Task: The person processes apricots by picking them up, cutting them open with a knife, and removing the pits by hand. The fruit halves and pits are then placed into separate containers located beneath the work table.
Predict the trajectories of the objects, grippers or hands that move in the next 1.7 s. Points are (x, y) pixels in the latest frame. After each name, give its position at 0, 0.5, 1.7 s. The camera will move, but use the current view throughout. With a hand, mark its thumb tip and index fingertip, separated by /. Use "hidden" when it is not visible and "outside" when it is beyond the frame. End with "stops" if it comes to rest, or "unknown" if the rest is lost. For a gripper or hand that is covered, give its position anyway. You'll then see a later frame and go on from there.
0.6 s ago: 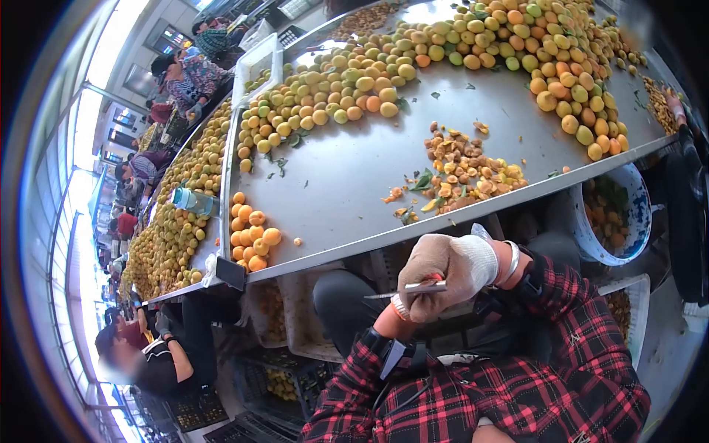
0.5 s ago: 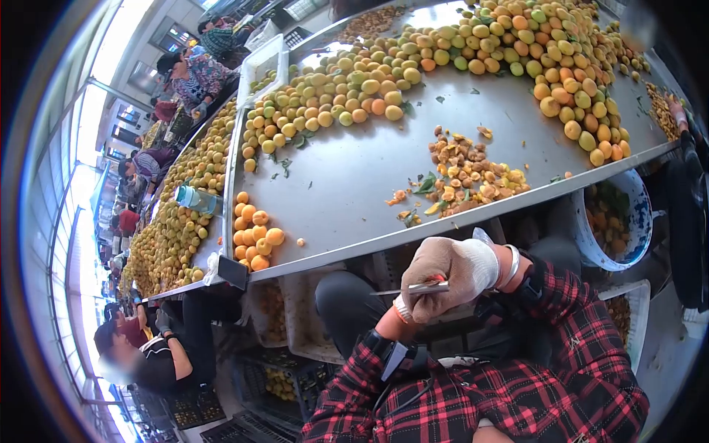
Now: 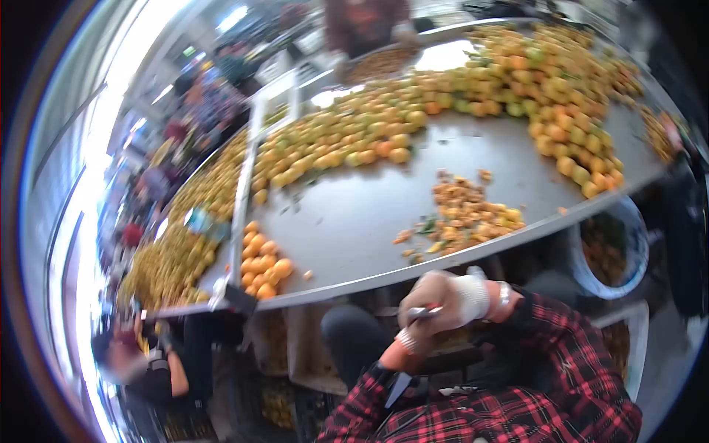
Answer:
small metal knife: (419, 313) (451, 222) (433, 218)
left hand: (427, 276)/(433, 272) (404, 267)/(426, 270) (405, 226)/(409, 205)
right hand: (415, 334)/(414, 328) (428, 246)/(430, 249) (416, 250)/(416, 252)

